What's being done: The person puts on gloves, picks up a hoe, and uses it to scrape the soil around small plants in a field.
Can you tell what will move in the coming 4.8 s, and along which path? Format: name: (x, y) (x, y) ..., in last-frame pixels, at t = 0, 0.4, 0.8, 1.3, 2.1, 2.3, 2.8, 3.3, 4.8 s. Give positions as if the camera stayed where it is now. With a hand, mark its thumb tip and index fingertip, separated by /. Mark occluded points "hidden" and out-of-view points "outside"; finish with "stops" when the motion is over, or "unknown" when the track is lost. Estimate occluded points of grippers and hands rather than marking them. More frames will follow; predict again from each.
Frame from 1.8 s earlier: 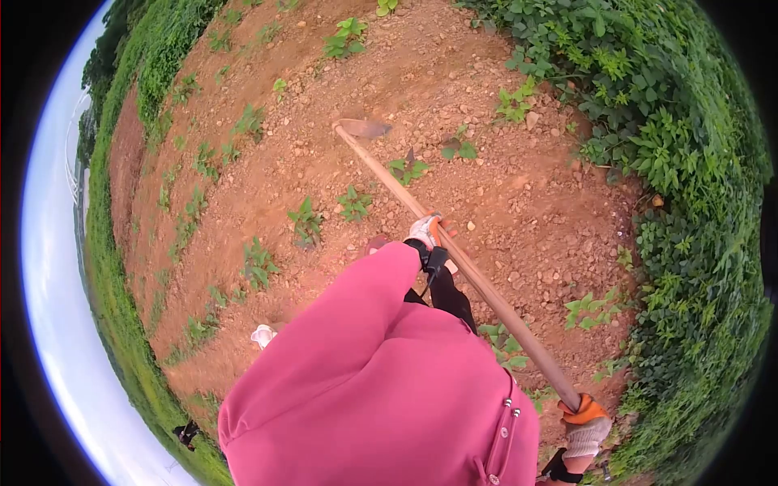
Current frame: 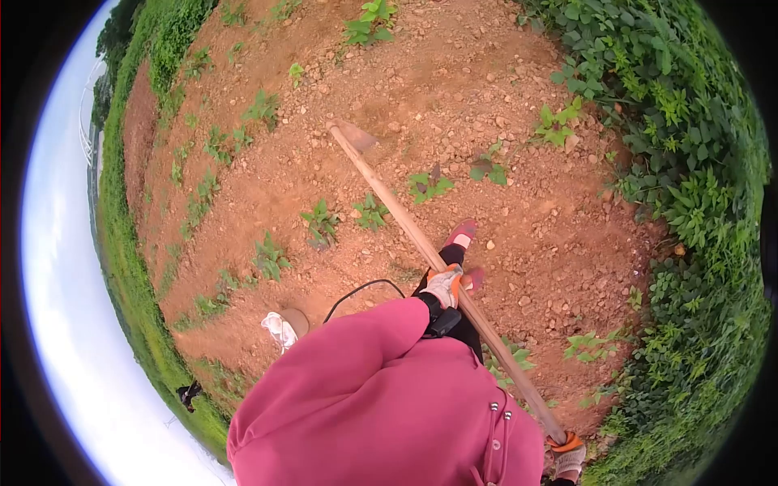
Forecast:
long wooden-handled hoe: (430, 255) (421, 240) (427, 253) (415, 234) (539, 209) (572, 217) (624, 257) (598, 256) (580, 203)
left hand: (438, 266)/(450, 258) (403, 202)/(404, 195) (446, 262)/(451, 256) (353, 202)/(357, 202) (490, 182)/(487, 179) (531, 184)/(526, 180) (594, 228)/(588, 221) (546, 219)/(550, 217) (550, 167)/(547, 165)
right hand: (543, 438)/(558, 437) (514, 395)/(529, 389) (576, 427)/(586, 422) (579, 300)/(581, 290) (702, 325)/(711, 304) (707, 358)/(717, 330) unknown

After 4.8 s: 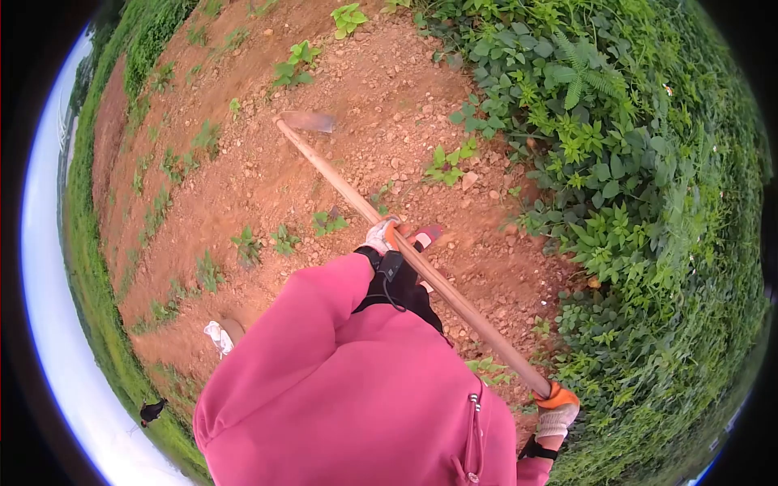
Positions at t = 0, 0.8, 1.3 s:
long wooden-handled hoe: (411, 255) (467, 264) (461, 245)
left hand: (393, 220)/(394, 217) (489, 265)/(491, 266) (449, 206)/(452, 207)
right hand: (539, 399)/(551, 385) (630, 454)/(640, 442) (566, 453)/(588, 433)

